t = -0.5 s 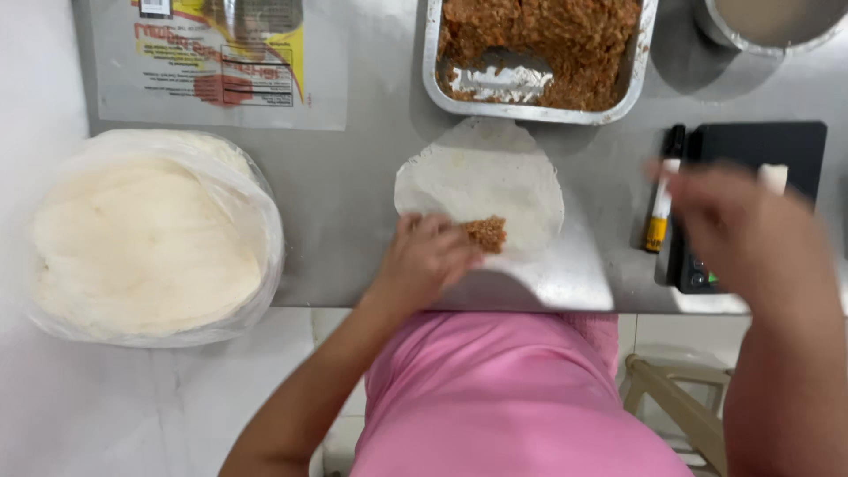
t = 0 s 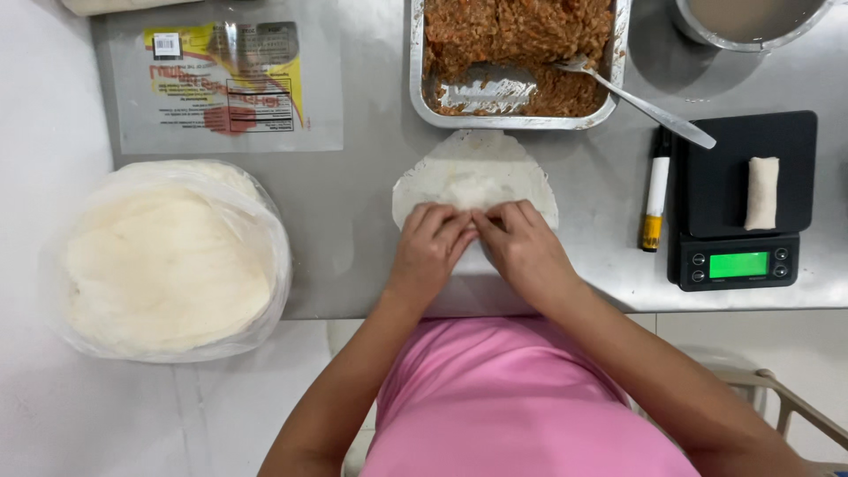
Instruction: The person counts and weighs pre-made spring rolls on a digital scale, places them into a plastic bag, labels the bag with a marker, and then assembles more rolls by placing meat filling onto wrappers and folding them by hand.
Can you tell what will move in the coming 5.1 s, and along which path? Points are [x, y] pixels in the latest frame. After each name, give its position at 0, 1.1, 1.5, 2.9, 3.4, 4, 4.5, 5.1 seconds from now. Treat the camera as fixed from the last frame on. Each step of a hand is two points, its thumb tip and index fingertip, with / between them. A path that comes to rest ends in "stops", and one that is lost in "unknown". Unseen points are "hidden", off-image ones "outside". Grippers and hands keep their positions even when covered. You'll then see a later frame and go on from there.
spring roll wrapper with meat filling: [474, 188] [501, 187] [480, 180] [488, 226] [488, 222] [493, 201] [496, 222] [724, 199]
left hand: [477, 230]/[469, 214] [481, 218]/[508, 214] [488, 227]/[495, 212] [479, 264]/[476, 253] [480, 225]/[469, 224] [471, 190]/[471, 183] [485, 236]/[494, 212] [521, 244]/[521, 240]
right hand: [483, 232]/[473, 215] [542, 228]/[545, 216] [508, 234]/[506, 168] [500, 257]/[500, 247] [494, 245]/[493, 230] [516, 198]/[516, 187] [510, 232]/[500, 208] [711, 219]/[740, 192]

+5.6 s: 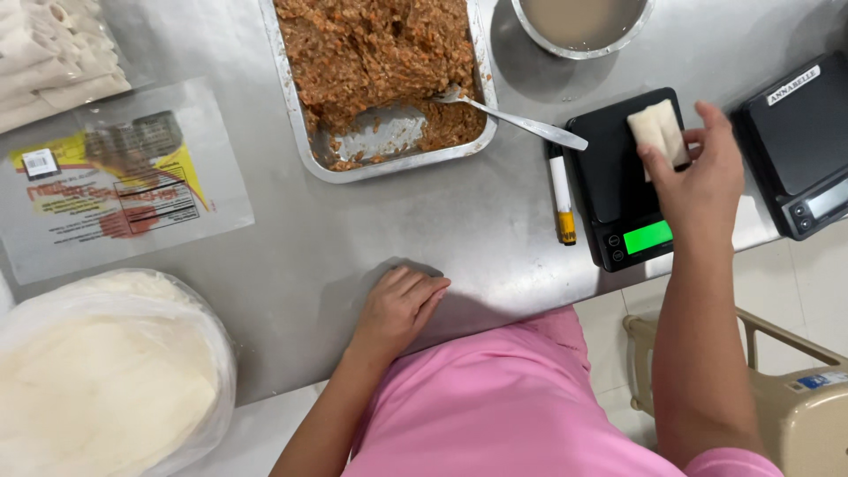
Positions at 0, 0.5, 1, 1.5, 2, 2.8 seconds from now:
spring roll wrapper with meat filling: [649, 139] hidden hidden hidden [621, 144] [621, 144]
thin round wrapper sheet: hidden hidden [64, 422] [58, 412] [238, 333] [391, 248]
metal fork: [511, 118] [511, 118] [511, 118] [511, 118] [511, 118] [465, 112]
finished spring roll: [670, 133] hidden hidden hidden [635, 138] [635, 138]
left hand: [442, 289]/[446, 284] [290, 367]/[287, 354] [165, 420]/[157, 422] [95, 425]/[110, 414] [84, 348]/[151, 346] [326, 213]/[317, 215]
right hand: [646, 151]/[696, 106] [598, 229]/[603, 235] [462, 308]/[454, 311] [455, 298]/[449, 300] [515, 214]/[509, 207] [512, 126]/[484, 113]

